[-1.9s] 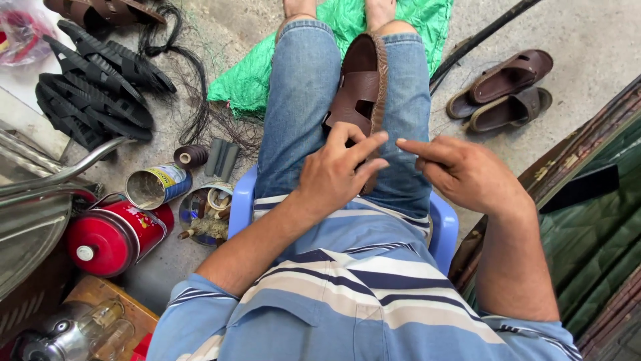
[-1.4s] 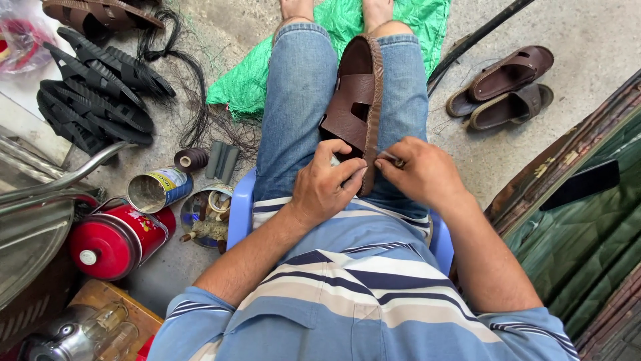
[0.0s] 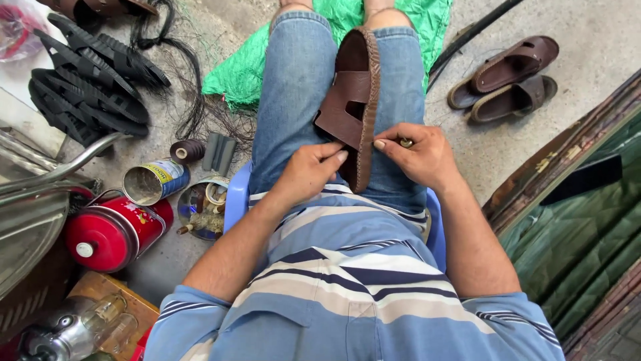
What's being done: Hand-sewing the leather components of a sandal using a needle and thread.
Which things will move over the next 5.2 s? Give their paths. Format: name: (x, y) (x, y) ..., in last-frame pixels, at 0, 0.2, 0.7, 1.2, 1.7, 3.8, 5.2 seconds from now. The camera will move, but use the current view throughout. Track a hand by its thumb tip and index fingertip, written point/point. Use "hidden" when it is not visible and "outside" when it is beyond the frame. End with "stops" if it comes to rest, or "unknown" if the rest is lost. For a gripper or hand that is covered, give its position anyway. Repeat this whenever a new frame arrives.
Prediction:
sewing awl: (405, 142) (408, 145) (376, 142) (377, 143) (372, 141) hidden (395, 183)
thin dark sewing thread: (374, 146) (373, 142) (359, 149) (344, 156) (328, 163) hidden (285, 158)
left hand: (346, 157)/(349, 147) (342, 167)/(345, 144) (338, 168)/(336, 142) (356, 165)/(360, 142) (320, 175)/(324, 167) (349, 164)/(354, 152) (246, 155)/(248, 164)
right hand: (379, 142)/(378, 136) (383, 149)/(380, 134) (389, 153)/(374, 142) (385, 155)/(372, 142) (376, 150)/(372, 141) unknown

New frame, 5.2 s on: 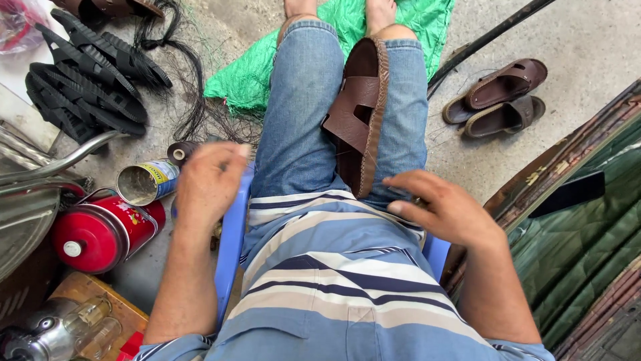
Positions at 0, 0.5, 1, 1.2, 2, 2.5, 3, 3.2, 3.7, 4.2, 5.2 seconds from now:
brown leather sandal: (359, 112) (358, 109) (362, 109) (360, 106) (364, 99) (371, 106) (361, 112) stops
sewing awl: (397, 191) (379, 148) (382, 147) (383, 146) (391, 142) (395, 147) (381, 148) (383, 147) (383, 145) (414, 151) (410, 151)
thin dark sewing thread: (290, 162) hidden hidden hidden hidden hidden (341, 172) (355, 154) (374, 151) (394, 147) (413, 158)
left hand: (252, 158)/(254, 166) (349, 167)/(346, 139) (357, 165)/(354, 136) (364, 157)/(363, 134) (378, 152)/(380, 130) (376, 163)/(378, 144) (337, 171)/(343, 166) (349, 158)/(349, 147) (353, 156)/(366, 146) (375, 170)/(374, 138) (350, 166)/(354, 157)
right hand: (397, 200)/(386, 183) (388, 160)/(380, 147) (394, 159)/(381, 144) (395, 159)/(382, 145) (391, 139)/(387, 132) (394, 151)/(393, 141) (383, 150)/(377, 139) (382, 152)/(379, 141) (382, 154)/(377, 142) (431, 166)/(406, 142) (518, 139)/(524, 122)

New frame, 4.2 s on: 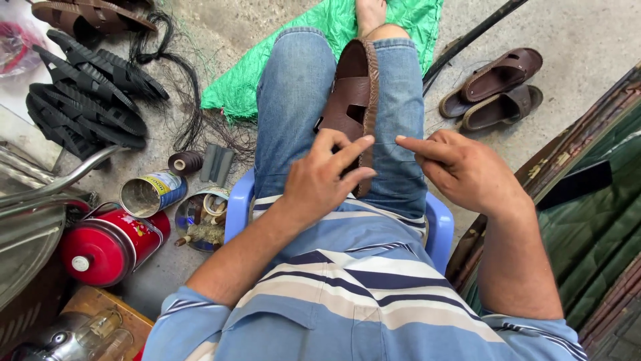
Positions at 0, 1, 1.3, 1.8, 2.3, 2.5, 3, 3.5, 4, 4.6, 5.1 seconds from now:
sewing awl: (407, 149) (403, 149) (402, 149) (402, 149) (384, 142) (370, 144) (371, 145) (369, 146) (371, 147) (422, 168) (404, 152)
thin dark sewing thread: (387, 146) (407, 156) (376, 150) (373, 151) (289, 151) (296, 153) (313, 159) (333, 165) (359, 161) (391, 155) (375, 157)
left hand: (369, 171)/(366, 139) (345, 168)/(348, 158) (339, 168)/(344, 164) (348, 166)/(345, 150) (244, 153)/(247, 163) (319, 159)/(320, 145) (362, 161)/(361, 148) (327, 172)/(332, 167) (351, 155)/(341, 156) (372, 161)/(374, 152) (358, 166)/(362, 159)
right hand: (424, 163)/(398, 141) (509, 131)/(514, 114) (378, 148)/(378, 140) (376, 143)/(378, 139) (394, 155)/(382, 136) (383, 157)/(370, 145) (379, 157)/(371, 145) (376, 155)/(371, 143) (373, 153)/(369, 142) (411, 170)/(391, 137) (392, 157)/(390, 149)

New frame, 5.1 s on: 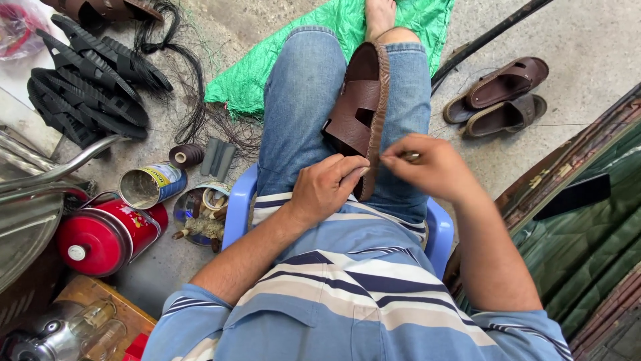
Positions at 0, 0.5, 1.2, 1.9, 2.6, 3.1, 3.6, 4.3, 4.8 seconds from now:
brown leather sandal: (359, 114) (358, 115) (357, 117) (356, 115) (357, 114) (355, 113) (359, 104) (383, 102) (365, 120)
sewing awl: (409, 156) (484, 150) (407, 160) (421, 179) (382, 148) (379, 148) (390, 144) (412, 152) (390, 149)
thin dark sewing thread: (380, 160) (417, 145) (375, 150) (284, 162) hidden hidden hidden hidden (326, 168)
left hand: (362, 169)/(366, 162) (347, 170)/(340, 155) (356, 173)/(347, 152) (227, 145)/(226, 141) (359, 156)/(355, 154) (368, 157)/(368, 153) (377, 170)/(374, 154) (386, 172)/(400, 139) (316, 181)/(320, 175)
right hand: (396, 162)/(395, 154) (469, 139)/(472, 116) (382, 150)/(376, 143) (411, 191)/(403, 165) (392, 159)/(378, 144) (390, 157)/(376, 144) (388, 147)/(384, 139) (408, 140)/(410, 134) (389, 155)/(384, 144)

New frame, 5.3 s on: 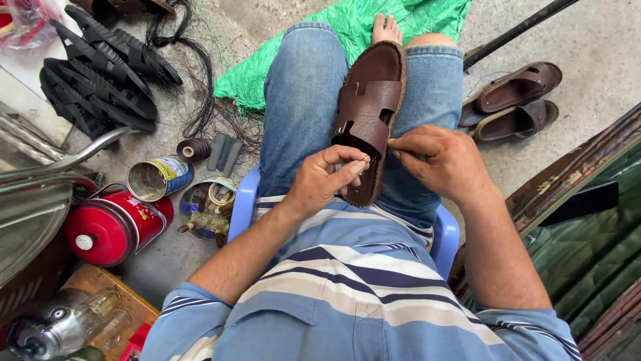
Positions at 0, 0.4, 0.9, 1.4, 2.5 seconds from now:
sewing awl: (395, 148) (390, 151) (392, 150) (442, 149) (394, 153)
thin dark sewing thread: (367, 160) (378, 157) (392, 152) (406, 147) hidden
left hand: (364, 166)/(366, 156) (356, 155)/(343, 157) (351, 163)/(375, 140) (365, 168)/(373, 142) (368, 179)/(364, 145)
right hand: (395, 153)/(390, 143) (392, 155)/(388, 146) (398, 158)/(389, 145) (451, 161)/(432, 135) (408, 164)/(392, 149)

